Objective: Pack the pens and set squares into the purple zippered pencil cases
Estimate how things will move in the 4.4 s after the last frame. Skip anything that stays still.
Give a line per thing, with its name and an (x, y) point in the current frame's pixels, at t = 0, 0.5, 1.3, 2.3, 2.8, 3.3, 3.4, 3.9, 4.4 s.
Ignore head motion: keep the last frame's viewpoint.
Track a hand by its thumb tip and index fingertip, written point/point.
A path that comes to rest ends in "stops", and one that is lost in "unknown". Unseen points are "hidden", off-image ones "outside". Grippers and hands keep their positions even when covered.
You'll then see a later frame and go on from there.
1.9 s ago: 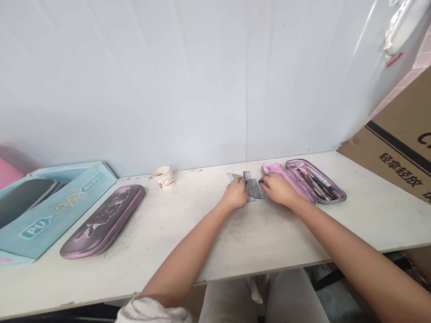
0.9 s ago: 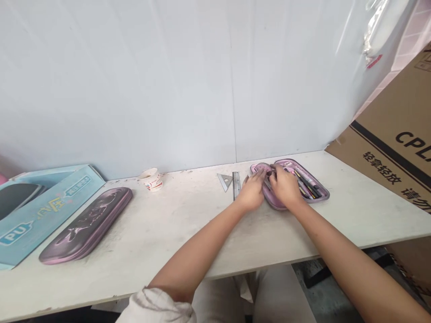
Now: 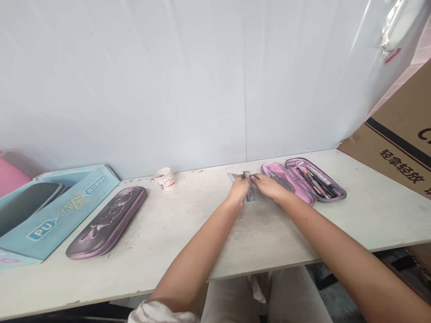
purple zippered pencil case: (304, 181) (304, 181) (304, 181) (304, 181) (304, 181) (300, 180) (298, 179) (281, 187) (253, 178)
clear straight ruler: (249, 187) (249, 186) (281, 176) (286, 186) (286, 186) (286, 186) (286, 186) hidden hidden
small clear set square: (234, 178) (234, 178) (234, 178) (231, 180) (281, 177) (284, 179) (284, 179) hidden hidden
left hand: (250, 175)/(250, 174) (253, 180)/(256, 180) (286, 175)/(281, 166) (225, 168)/(229, 171) (267, 186)/(274, 177) (274, 193)/(280, 186) (275, 195)/(283, 192) (298, 202)/(298, 177) (256, 165)/(247, 169)
right hand: (251, 178)/(246, 181) (252, 186)/(247, 186) (289, 180)/(281, 178) (240, 187)/(237, 185) (290, 175)/(286, 170) (324, 175)/(324, 181) (323, 174)/(321, 180) (293, 164)/(283, 168) (280, 185)/(275, 178)

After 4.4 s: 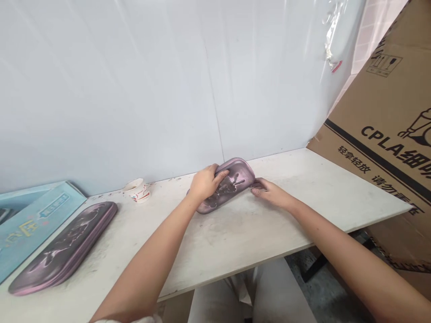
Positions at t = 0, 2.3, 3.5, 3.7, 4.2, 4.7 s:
purple zippered pencil case: (226, 185) (232, 170) (139, 239) (121, 239) (119, 229) (119, 229)
purple zippered pencil case: (65, 248) (65, 248) (65, 248) (65, 248) (60, 269) (86, 299)
left hand: (228, 172)/(221, 176) (225, 144)/(226, 146) (131, 242)/(132, 231) (105, 240)/(107, 234) (51, 250)/(69, 260) (87, 288)/(100, 270)
right hand: (251, 189)/(249, 182) (222, 176)/(226, 157) (144, 234)/(158, 232) (138, 227)/(154, 218) (71, 275)/(85, 268) (133, 244)/(122, 256)

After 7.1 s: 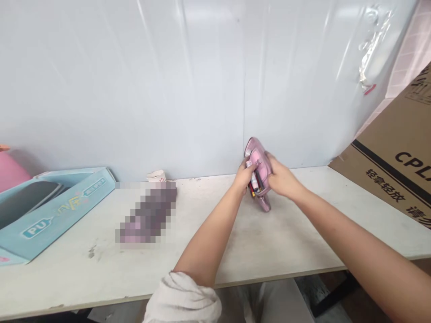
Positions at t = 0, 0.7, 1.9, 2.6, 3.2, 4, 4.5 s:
purple zippered pencil case: (258, 172) (243, 173) (247, 177) (309, 216) (264, 192) (259, 192) (259, 192)
bunch of pens and set squares: (256, 201) (219, 203) (219, 203) (219, 203) (225, 204) (227, 209) (227, 209)
thick pink marker: hidden hidden hidden (220, 202) (216, 195) (210, 185) (214, 184)
right hand: (269, 176)/(262, 153) (253, 174)/(247, 156) (276, 209)/(276, 220) (322, 172)/(317, 181) (268, 190)/(270, 183) (219, 199)/(223, 207) (227, 203)/(230, 207)

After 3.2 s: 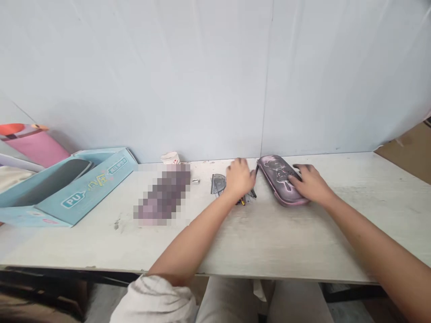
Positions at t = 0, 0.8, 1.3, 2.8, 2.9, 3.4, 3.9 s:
thick pink marker: (226, 180) (220, 169) (223, 168) hidden hidden hidden hidden
slim pale pink pen: hidden hidden (239, 187) (256, 177) (255, 178) (254, 178) (259, 178)
left hand: (256, 173)/(248, 166) (223, 161)/(225, 167) (214, 154)/(231, 169) (247, 179)/(244, 186) (247, 181)/(244, 188) stops
right hand: (288, 177)/(291, 169) (230, 185)/(234, 193) (238, 191)/(242, 194) (266, 175)/(263, 176) (267, 178)/(263, 177) stops

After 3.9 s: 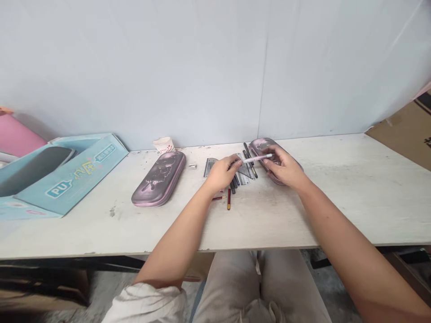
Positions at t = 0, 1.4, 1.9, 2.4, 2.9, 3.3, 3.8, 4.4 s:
purple zippered pencil case: (274, 159) (274, 159) (274, 159) (274, 159) (274, 159) (273, 157) (258, 163) (261, 157)
slim pale pink pen: (257, 159) (249, 159) (249, 160) (245, 162) (245, 162) (238, 167) hidden hidden
left hand: (243, 163)/(242, 168) (227, 164)/(227, 161) (239, 164)/(239, 170) (238, 166)/(237, 161) (235, 167)/(239, 158) (218, 161)/(227, 151) (173, 166)/(156, 164) (169, 161)/(177, 165)
right hand: (263, 159)/(261, 156) (259, 157)/(255, 155) (263, 157)/(258, 157) (258, 159)/(257, 158) (254, 164)/(255, 165) (263, 158)/(268, 155) (234, 172)/(240, 160) (207, 153)/(205, 149)

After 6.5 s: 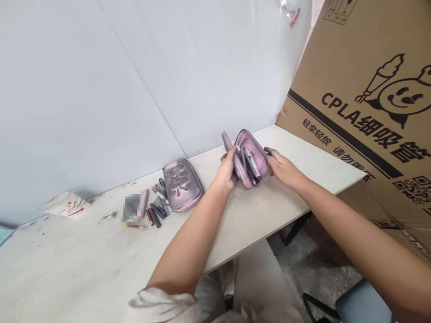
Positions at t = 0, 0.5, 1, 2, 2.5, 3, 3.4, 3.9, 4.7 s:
purple zippered pencil case: (248, 159) (247, 165) (252, 128) (257, 115) (228, 142) (204, 149) (231, 159) (252, 140) (242, 154)
bunch of pens and set squares: (251, 165) (257, 168) (241, 137) (185, 196) (185, 196) (185, 196) (185, 196) (185, 196) (213, 175)
left hand: (237, 148)/(241, 150) (256, 159)/(243, 147) (244, 122)/(242, 115) (224, 151)/(226, 146) (201, 133)/(227, 131) (186, 152)/(204, 143) (232, 153)/(226, 135) (240, 130)/(238, 135) (219, 161)/(218, 161)
right hand: (267, 158)/(263, 149) (270, 168)/(271, 156) (266, 136)/(259, 113) (305, 120)/(301, 95) (270, 135)/(249, 142) (228, 178)/(232, 188) (265, 136)/(271, 149) (263, 138)/(272, 124) (229, 188)/(233, 178)

